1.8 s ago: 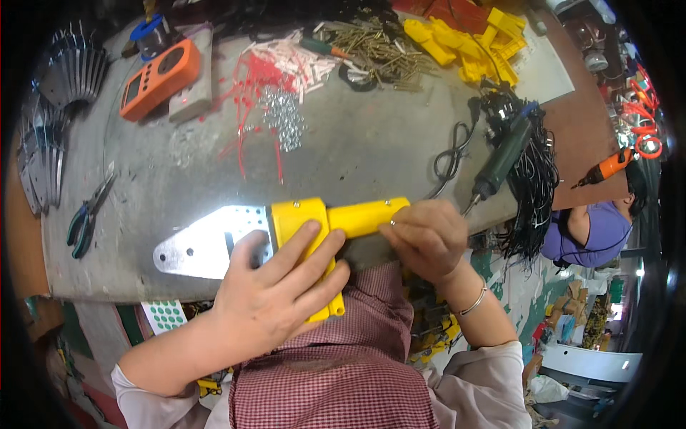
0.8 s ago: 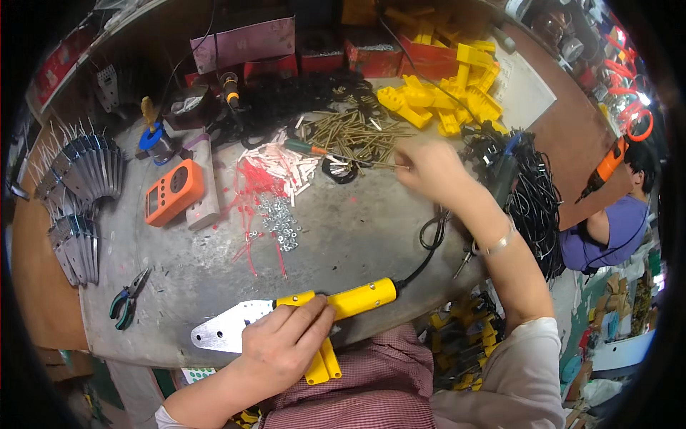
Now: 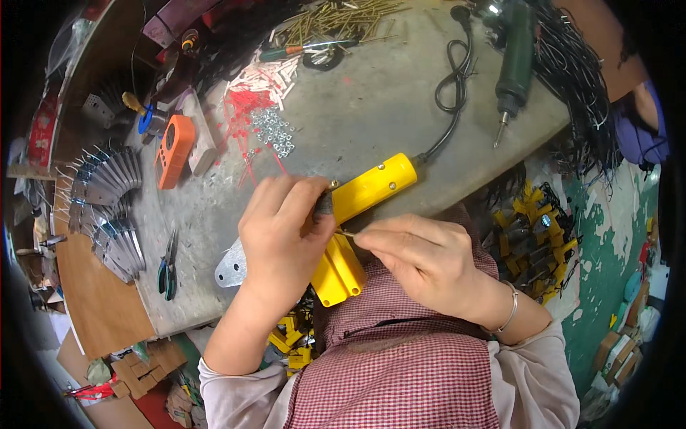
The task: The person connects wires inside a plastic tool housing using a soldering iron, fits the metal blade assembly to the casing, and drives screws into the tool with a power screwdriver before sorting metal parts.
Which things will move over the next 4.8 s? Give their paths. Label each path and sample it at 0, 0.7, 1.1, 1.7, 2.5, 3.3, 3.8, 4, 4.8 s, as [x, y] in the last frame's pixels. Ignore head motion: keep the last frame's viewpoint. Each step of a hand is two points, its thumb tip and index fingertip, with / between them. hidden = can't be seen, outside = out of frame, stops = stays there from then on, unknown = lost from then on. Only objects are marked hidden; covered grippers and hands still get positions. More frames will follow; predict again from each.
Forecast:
yellow welding tool with metal blade and cord: [327, 220] [341, 214] [340, 225] [311, 233] [321, 233] [360, 212] [330, 179] [308, 170] [309, 169]
dark green power screwdriver: [516, 62] [516, 62] [537, 51] [418, 66] [410, 141] [181, 206] [216, 170] [326, 288] [311, 306]
left hand: [314, 212]/[324, 179] [333, 202]/[350, 176] [325, 201]/[339, 171] [381, 216]/[376, 179] [385, 210]/[380, 190] [382, 284]/[389, 253] [363, 248]/[362, 211] [342, 234]/[344, 195] [345, 233]/[341, 207]
right hand: [379, 247]/[366, 233] [496, 125]/[507, 88] [518, 71]/[543, 45] [537, 54]/outside [499, 265]/[432, 45] [129, 292]/[165, 149] [84, 232]/[164, 107] unknown

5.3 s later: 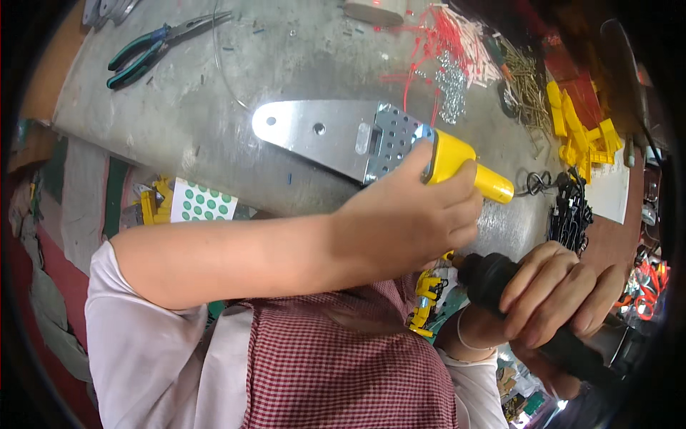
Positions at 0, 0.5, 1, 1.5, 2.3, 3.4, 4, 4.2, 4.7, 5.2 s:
yellow welding tool with metal blade and cord: [446, 157] [428, 194] [427, 207] [427, 207] [431, 206] [437, 208] [436, 209] [436, 209] [439, 205] [430, 205]
dark green power screwdriver: [541, 316] [578, 334] [560, 255] [547, 245] [539, 231] [539, 226] [545, 241] [538, 251] [524, 265] [525, 264]
left hand: [436, 248]/[459, 219] [426, 270]/[445, 252] [399, 73]/[398, 70] [398, 60]/[414, 60] [372, 189]/[381, 176] [381, 199]/[405, 182] [412, 70]/[421, 68] [409, 77]/[407, 73] [361, 212]/[372, 198] [364, 234]/[370, 223]
right hand: [576, 344]/[586, 315] [599, 386]/[635, 336] [596, 271]/[597, 238] [586, 258]/[585, 229] [580, 243]/[575, 215] [580, 226]/[571, 205] [585, 253]/[581, 225] [580, 260]/[577, 234] [565, 274]/[560, 249] [564, 271]/[559, 248]

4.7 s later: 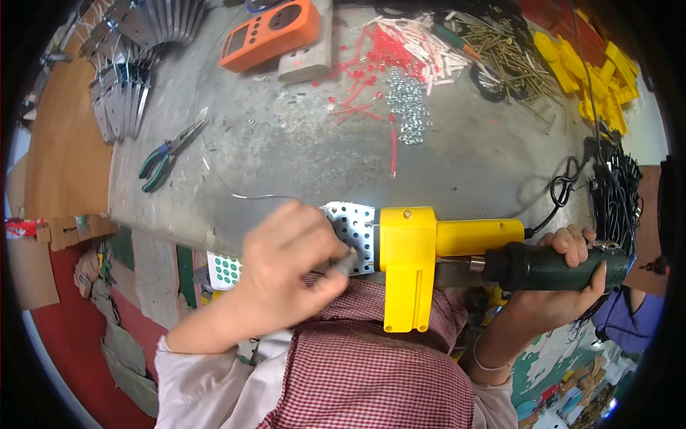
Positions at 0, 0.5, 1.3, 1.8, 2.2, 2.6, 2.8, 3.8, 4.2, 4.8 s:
yellow welding tool with metal blade and cord: [405, 238] [404, 238] [402, 239] [396, 241] [399, 237] [395, 241] [391, 243] [187, 153] stops
dark green power screwdriver: [552, 267] [552, 266] [551, 266] [547, 268] [553, 270] [613, 239] [611, 208] stops
left hand: [335, 260]/[335, 249] [351, 276]/[348, 267] [346, 273]/[359, 255] [337, 274]/[351, 260] [344, 278]/[355, 265] [330, 280]/[318, 217] [330, 285]/[340, 232] [173, 237]/[158, 212] [239, 289]/[233, 266] [252, 292]/[247, 284]
right hand: [603, 266]/[593, 235] [600, 264]/[590, 236] [599, 264]/[591, 234] [604, 264]/[590, 238] [607, 267]/[594, 246] [624, 238]/[623, 222] [602, 223]/[608, 218] [294, 12]/[300, 2] [222, 84]/[204, 73] [260, 287]/[255, 280]

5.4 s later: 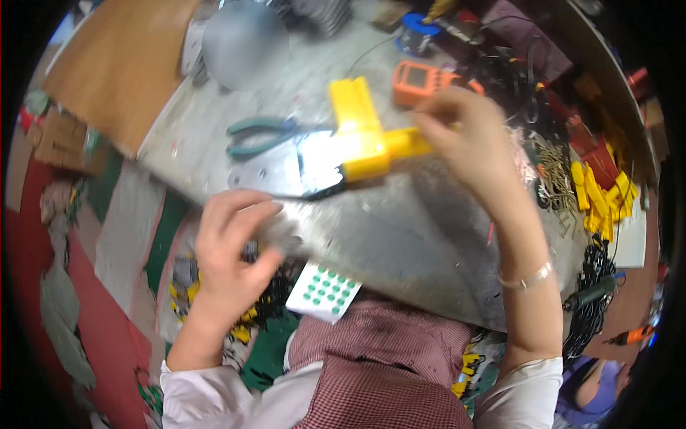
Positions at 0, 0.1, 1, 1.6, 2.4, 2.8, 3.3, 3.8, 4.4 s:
yellow welding tool with metal blade and cord: [362, 153] [362, 153] [311, 280] [197, 278] hidden hidden hidden hidden hidden
stack of metal blades: [234, 36] [234, 36] [234, 36] [234, 36] [227, 45] [232, 54] [186, 28] [195, 33] [179, 24]
left hand: [278, 239]/[274, 209] [302, 221]/[306, 170] [376, 347]/[369, 344] [222, 299]/[221, 290] [243, 76]/[213, 58] [233, 100]/[213, 85] [182, 68]/[167, 63] [187, 66]/[162, 66] [253, 38]/[262, 36]
right hand: [424, 120]/[427, 120] [413, 108]/[412, 106] [523, 288]/[523, 254] [360, 366]/[352, 345] outside [489, 385]/[471, 387] [511, 313]/[496, 308] [500, 293]/[486, 290] [501, 289]/[485, 283]

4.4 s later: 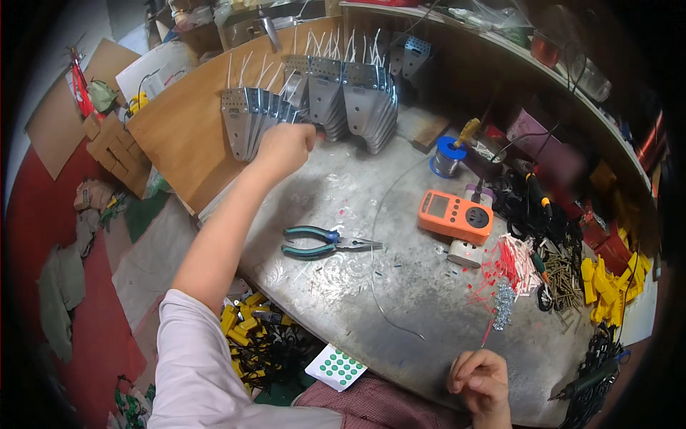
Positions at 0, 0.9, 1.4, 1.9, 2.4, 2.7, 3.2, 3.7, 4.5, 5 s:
stack of metal blades: [370, 105] [358, 108] [309, 127] [285, 150] [271, 155] [275, 158] [277, 158] [284, 152] [274, 134] [274, 134]
metal blade with two white wires: hidden hidden hidden hidden hidden hidden hidden hidden [246, 121] [444, 367]
left hand: [303, 146]/[311, 146] [369, 158]/[354, 151] [332, 182]/[319, 172] [295, 200]/[282, 190] [286, 201]/[273, 189] [287, 202]/[277, 192] [288, 202]/[277, 193] [293, 196]/[281, 187] [257, 156]/[242, 137] [410, 381]/[450, 345]
right hand: [474, 381]/[462, 376] [371, 94]/[364, 67] [329, 103]/[308, 84] [338, 106]/[348, 88] [338, 145]/[361, 104] [332, 149]/[366, 115] [331, 144]/[368, 114] [344, 154]/[367, 121] [454, 328]/[462, 285] [540, 326]/[542, 319]

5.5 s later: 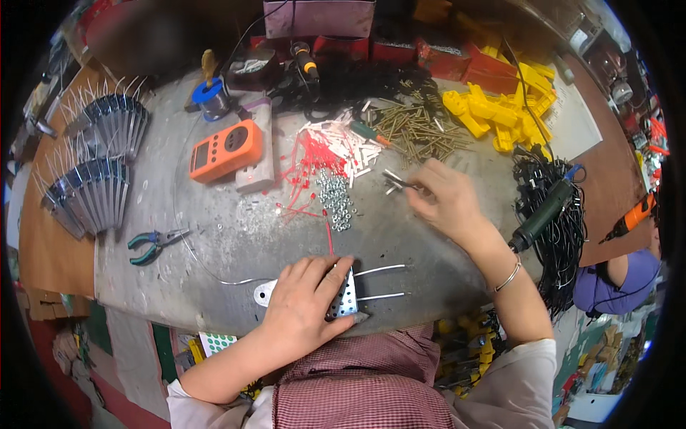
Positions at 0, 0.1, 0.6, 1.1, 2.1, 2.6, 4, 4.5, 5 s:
metal blade with two white wires: [316, 294] [319, 294] [306, 279] [319, 287] [323, 290] stops
black ring spacer: [399, 181] [403, 186] [401, 246] [378, 290] [364, 288] stops
yellow plastic housing: hidden hidden hidden hidden [205, 251] [242, 252] [336, 293] [372, 267] [392, 279]
left hand: [346, 320]/[350, 259] [347, 320]/[350, 257] [338, 300]/[353, 240] [362, 316]/[375, 264] [241, 264]/[232, 220] [264, 277]/[257, 240] [335, 295]/[326, 261] [360, 323]/[357, 255] [367, 322]/[361, 265]
right hand: [411, 193]/[417, 187] [421, 193]/[424, 185] [419, 244]/[413, 247] [389, 291]/[391, 278] [482, 155]/[489, 141] [465, 183]/[457, 169] [397, 278]/[417, 268] [431, 283]/[416, 256] [423, 295]/[415, 267]

